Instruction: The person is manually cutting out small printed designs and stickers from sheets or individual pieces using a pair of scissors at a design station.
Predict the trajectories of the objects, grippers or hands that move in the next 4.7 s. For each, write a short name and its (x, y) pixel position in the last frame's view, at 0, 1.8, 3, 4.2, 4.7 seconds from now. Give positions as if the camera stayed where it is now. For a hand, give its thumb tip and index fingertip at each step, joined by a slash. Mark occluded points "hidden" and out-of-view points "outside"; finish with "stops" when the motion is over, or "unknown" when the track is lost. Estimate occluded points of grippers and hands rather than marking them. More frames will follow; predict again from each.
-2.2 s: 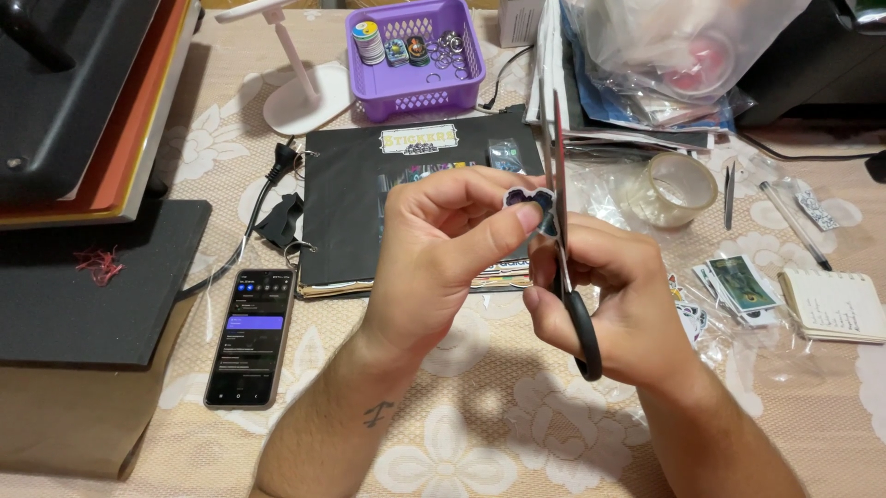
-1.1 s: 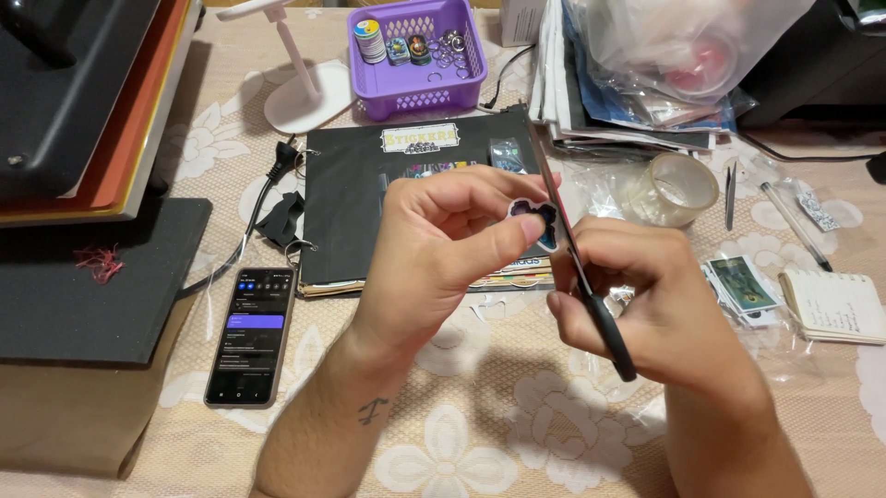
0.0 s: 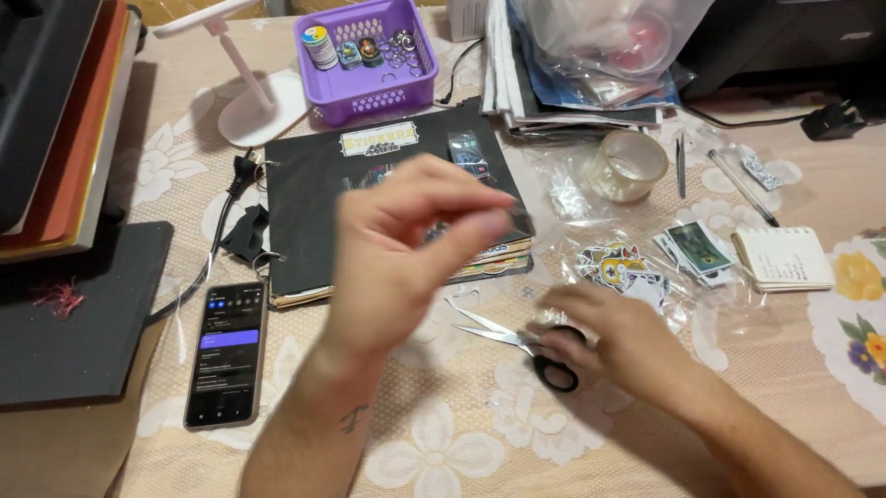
small dark die-cut sticker: (515, 217) hidden (291, 91) hidden hidden
clear bag of yellow and white stickers: (620, 274) (620, 274) (503, 227) (436, 194) (407, 189)
right hand: (546, 347)/(537, 309) (423, 418)/(425, 400) (524, 167)/(539, 174) (438, 120)/(464, 99) (479, 209)/(489, 166)

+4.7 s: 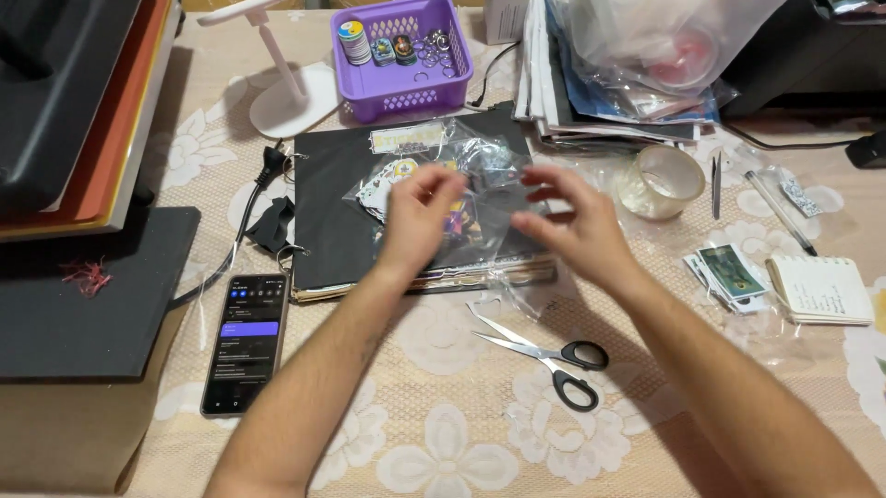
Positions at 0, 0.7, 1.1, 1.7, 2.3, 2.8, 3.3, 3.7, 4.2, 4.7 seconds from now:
small white paper scraps: (486, 304) hidden hidden hidden hidden hidden hidden (488, 300) (468, 289) (463, 287)
left hand: (463, 175)/(464, 180) (541, 305)/(532, 288) (526, 291)/(525, 297) (519, 263)/(522, 256) (508, 265)/(509, 266) (478, 202)/(481, 194) (494, 297)/(489, 304) (478, 305)/(488, 291) (466, 286)/(466, 286) (459, 283)/(457, 277)
right hand: (510, 216)/(524, 173) (598, 234)/(605, 230) (600, 238)/(605, 237) (509, 246)/(511, 246) (438, 154)/(436, 144) (534, 227)/(537, 218) (506, 417)/(507, 403) (506, 412)/(506, 410) (507, 312)/(505, 301) (473, 309)/(476, 294)

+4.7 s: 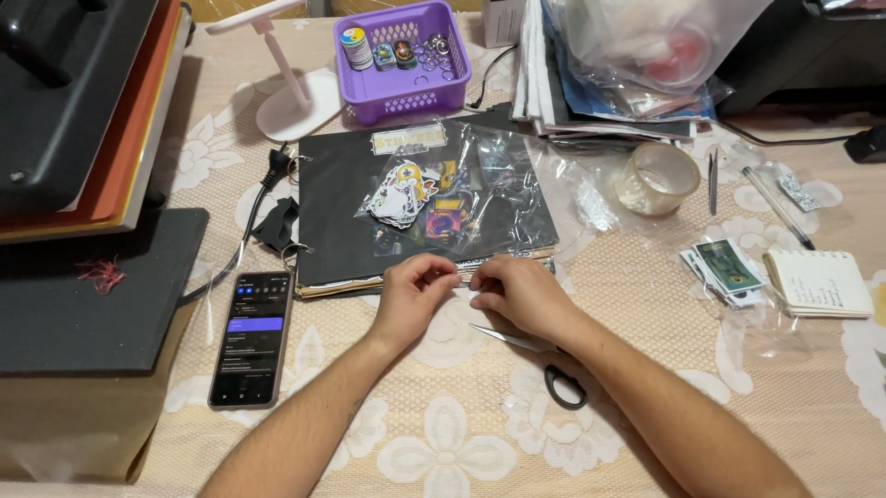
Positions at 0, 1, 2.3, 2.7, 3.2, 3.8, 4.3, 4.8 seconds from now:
left hand: (460, 278)/(458, 271) (458, 278)/(462, 275) (475, 292)/(478, 289) (472, 292)/(475, 289) (465, 403)/(467, 380) (484, 373)/(471, 371) (481, 349)/(481, 348) (538, 312)/(535, 309)
right hand: (474, 303)/(477, 288) (465, 280)/(463, 258) (760, 234)/(755, 238) (508, 433)/(495, 392) (506, 409)/(508, 407) (523, 367)/(532, 357) (510, 404)/(523, 402) (547, 312)/(533, 307)

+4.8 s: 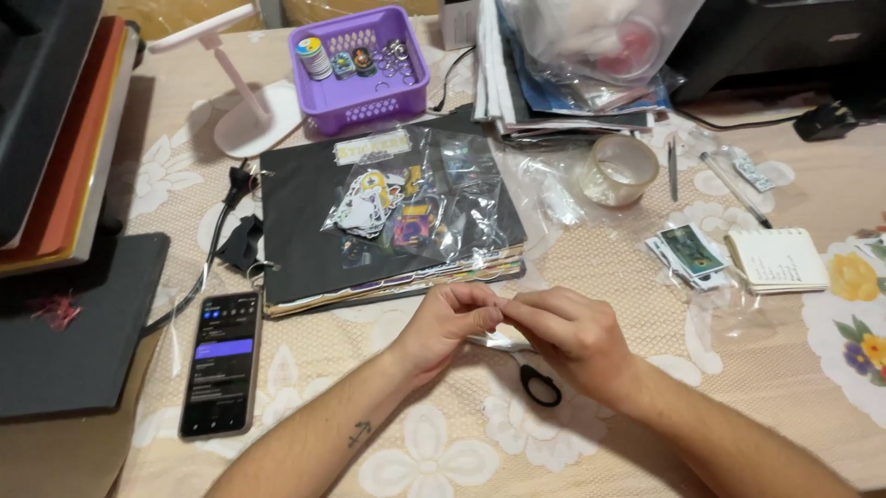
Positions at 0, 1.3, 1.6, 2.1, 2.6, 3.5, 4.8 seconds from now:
clear bag of black and white stickers: (688, 263) (690, 253) (628, 272) (427, 290) (431, 297) (436, 310) (452, 323)
green rectangular picture sticker: (691, 250) (690, 247) (625, 265) (408, 288) (404, 299) (412, 309) (447, 323)
left hand: (507, 312)/(505, 309) (530, 283)/(530, 290) (551, 305)/(524, 249) (416, 295)/(404, 257) (416, 309)/(403, 263) (417, 315)/(406, 262) (446, 335)/(439, 279)
right hand: (513, 312)/(498, 308) (675, 280)/(713, 224) (634, 287)/(623, 230) (505, 288)/(526, 231) (523, 262)/(534, 262) (503, 302)/(493, 288) (471, 307)/(473, 307)

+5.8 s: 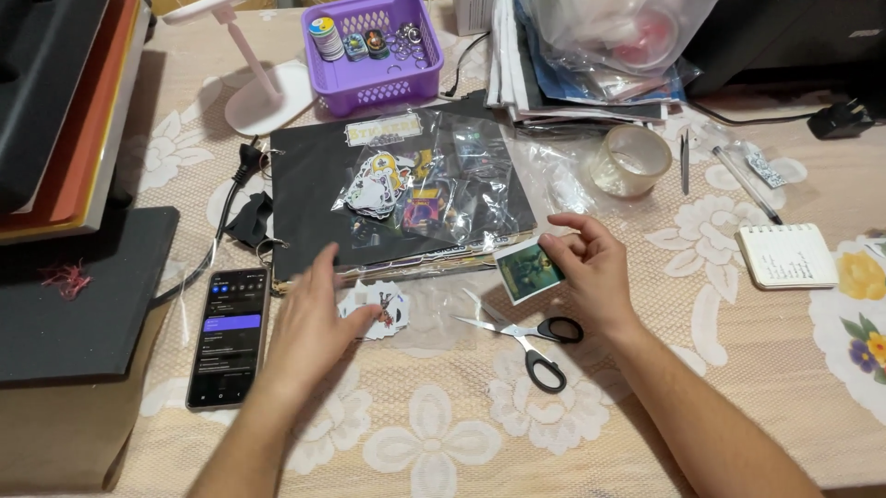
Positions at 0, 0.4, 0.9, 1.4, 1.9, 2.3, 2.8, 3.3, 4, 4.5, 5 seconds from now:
black-handled scissors: (526, 336) (526, 336) (536, 346) (624, 267) (544, 229) (538, 279) stops
clear bag of black and white stickers: (385, 310) (359, 307) stops
green rectangular picture sticker: (530, 270) (474, 302) (473, 249) (484, 213) (476, 205) (481, 234) (487, 240) stops
left hand: (378, 313)/(343, 249) (486, 301)/(490, 277) (483, 260)/(490, 251) (501, 230)/(505, 231) (507, 219)/(507, 209) (512, 246)/(508, 241) (516, 254)/(517, 254) (520, 255)/(517, 267) (519, 253)/(517, 259) stops
right hand: (543, 242)/(550, 223) (505, 290)/(507, 260) (563, 375)/(536, 336) (578, 316)/(595, 282) (510, 288)/(533, 277) (498, 342)/(523, 330) (499, 341)/(527, 332) (498, 340)/(526, 331) (499, 336)/(528, 334) (499, 332)/(530, 336) (497, 328)/(532, 337)

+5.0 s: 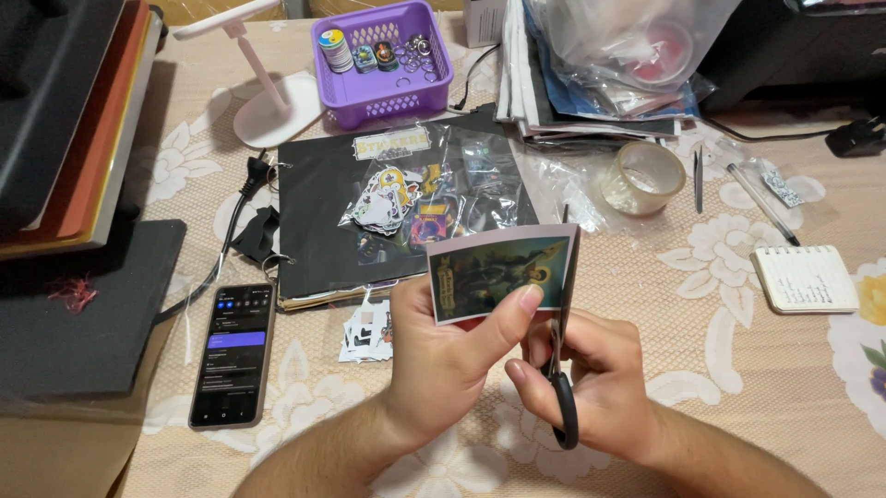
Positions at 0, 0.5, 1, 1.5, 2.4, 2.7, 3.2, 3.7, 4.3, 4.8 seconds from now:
black-handled scissors: (559, 335) (559, 333) (559, 332) (558, 331) (558, 329) (616, 332) (741, 257) (713, 255) (559, 345) (565, 342)
green rectangular picture sticker: (500, 274) (499, 274) (497, 274) (495, 274) (495, 276) (501, 275) (546, 264) (518, 260) (495, 238) (522, 253)
left hand: (533, 290)/(531, 294) (532, 289)/(528, 291) (532, 289)/(526, 301) (530, 290)/(526, 290) (530, 292)/(527, 284) (533, 295)/(525, 293) (537, 290)/(527, 275) (537, 290)/(539, 261) (515, 281)/(513, 287) (536, 296)/(532, 306)
right hand: (509, 360)/(544, 370) (509, 358)/(544, 373) (510, 354)/(542, 372) (510, 351)/(545, 371) (510, 349)/(547, 371) (551, 345)/(575, 361) (673, 315)/(685, 226) (623, 332)/(656, 241) (514, 370)/(538, 359) (522, 365)/(546, 358)

